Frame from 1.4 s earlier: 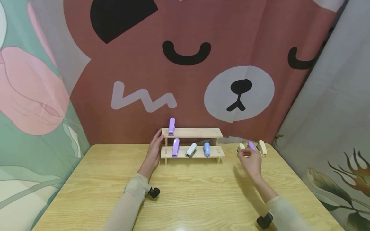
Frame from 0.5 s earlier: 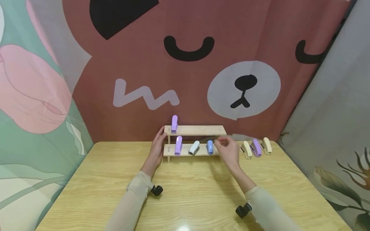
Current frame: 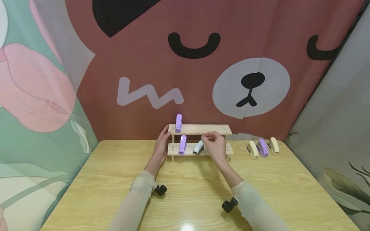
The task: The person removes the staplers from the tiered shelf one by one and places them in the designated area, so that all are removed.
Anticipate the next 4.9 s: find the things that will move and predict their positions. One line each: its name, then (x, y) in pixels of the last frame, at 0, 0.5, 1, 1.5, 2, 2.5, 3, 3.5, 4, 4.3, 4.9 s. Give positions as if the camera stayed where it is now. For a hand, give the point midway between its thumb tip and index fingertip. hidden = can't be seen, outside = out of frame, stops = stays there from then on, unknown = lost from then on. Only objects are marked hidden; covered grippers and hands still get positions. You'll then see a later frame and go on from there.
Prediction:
purple stapler: (179, 122) (179, 122) (179, 121) (179, 122) (179, 122) (179, 123) (179, 122) (194, 122) (216, 128) (218, 139) (235, 139)
right hand: (205, 136) (192, 130) (180, 125) (180, 128) (179, 129) (179, 130) (180, 129) (194, 130) (219, 136) (225, 143) (240, 146)

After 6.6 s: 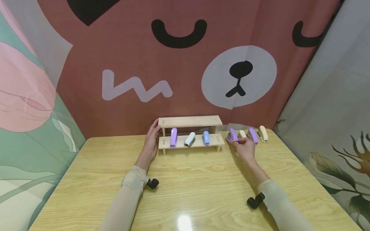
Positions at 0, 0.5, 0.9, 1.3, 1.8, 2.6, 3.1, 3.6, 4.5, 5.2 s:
right hand: (236, 141) (235, 145) (235, 146) (235, 146) (238, 143) (227, 142) (215, 144) (208, 143) stops

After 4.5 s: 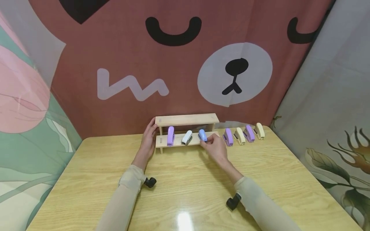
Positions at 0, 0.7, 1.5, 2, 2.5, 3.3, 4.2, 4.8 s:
blue stapler: (203, 136) (203, 136) (204, 136) (205, 136) (214, 135) (243, 138) (263, 142) (264, 143)
right hand: (205, 143) (206, 143) (207, 143) (208, 143) (217, 143) (247, 145) (267, 149) (267, 151)

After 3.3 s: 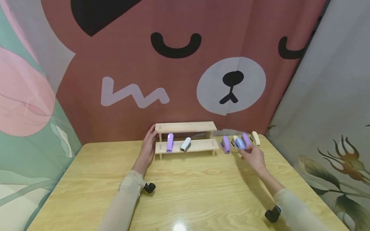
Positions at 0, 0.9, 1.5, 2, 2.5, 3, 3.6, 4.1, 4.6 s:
blue stapler: (239, 144) (259, 149) (259, 150) stops
right hand: (243, 151) (263, 156) (262, 158) (262, 159) (263, 154) (238, 143) (201, 146) (188, 146) (184, 148)

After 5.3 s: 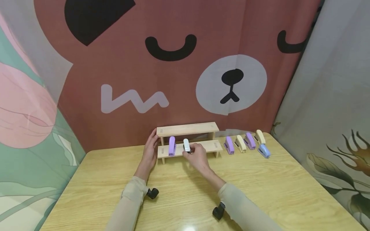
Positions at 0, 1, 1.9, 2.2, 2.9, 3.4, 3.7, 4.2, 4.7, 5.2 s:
white stapler: (187, 146) (189, 145) (214, 150) (224, 146) (244, 140) (251, 143) (256, 146) (255, 150) stops
right hand: (187, 151) (189, 150) (215, 155) (224, 152) (244, 145) (253, 147) (257, 152) (258, 158) (257, 159) (259, 156)

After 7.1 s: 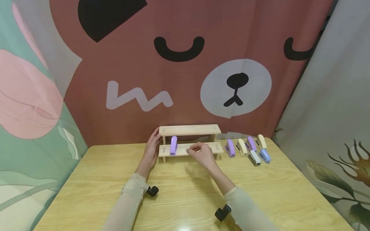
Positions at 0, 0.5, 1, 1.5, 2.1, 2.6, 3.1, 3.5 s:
purple stapler: (173, 145) (173, 144) (173, 144) (173, 144) (174, 145) (177, 145) (191, 143) (213, 148)
right hand: (190, 150) (175, 152) (172, 151) (173, 151) (176, 154) (179, 155) (193, 153) (217, 158)

